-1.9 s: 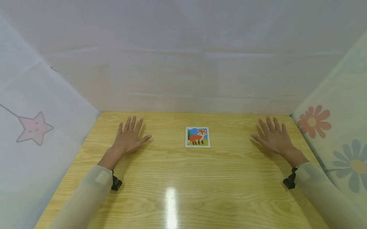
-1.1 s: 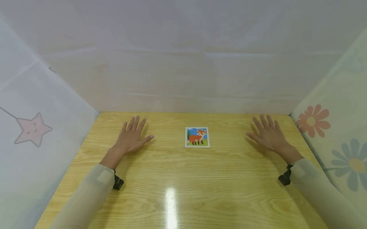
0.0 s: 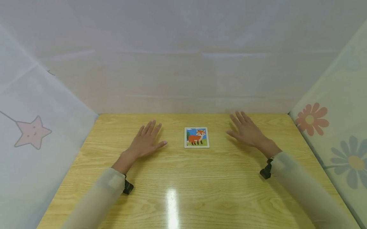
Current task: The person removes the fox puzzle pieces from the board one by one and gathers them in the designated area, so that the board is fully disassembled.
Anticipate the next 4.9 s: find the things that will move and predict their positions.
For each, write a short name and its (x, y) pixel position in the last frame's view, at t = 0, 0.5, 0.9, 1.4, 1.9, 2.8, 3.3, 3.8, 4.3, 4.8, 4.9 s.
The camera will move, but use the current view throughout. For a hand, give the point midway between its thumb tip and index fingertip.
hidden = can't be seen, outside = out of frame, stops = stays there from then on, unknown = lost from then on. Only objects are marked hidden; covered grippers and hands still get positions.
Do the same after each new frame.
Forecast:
right hand: (223, 123) (210, 125) (202, 126) (195, 128) (190, 130) (184, 130) stops

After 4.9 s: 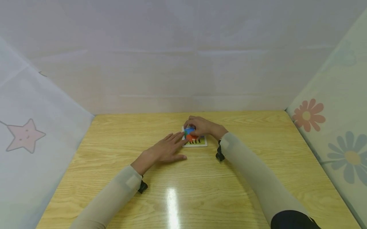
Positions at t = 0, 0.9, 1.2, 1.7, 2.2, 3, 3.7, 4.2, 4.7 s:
blue sky and treetop puzzle piece: (188, 130) (188, 130) (188, 130) (188, 130) (188, 130) (189, 129) (191, 124) (194, 122) (203, 125)
left hand: (180, 148) (180, 148) (180, 148) (181, 149) (181, 149) (182, 149) (185, 148) (189, 148) (189, 148)
right hand: (180, 131) (180, 131) (180, 130) (180, 130) (180, 130) (181, 127) (184, 122) (188, 120) (195, 122)

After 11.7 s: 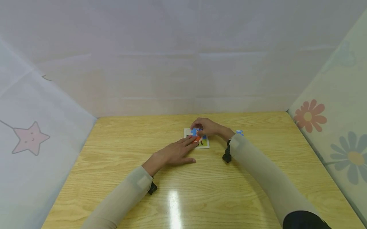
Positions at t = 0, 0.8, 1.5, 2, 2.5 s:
blue sky puzzle piece with orange tab: (196, 132) (196, 130) (199, 127) (202, 125) (210, 126)
right hand: (187, 131) (188, 129) (191, 125) (195, 124) (202, 124)

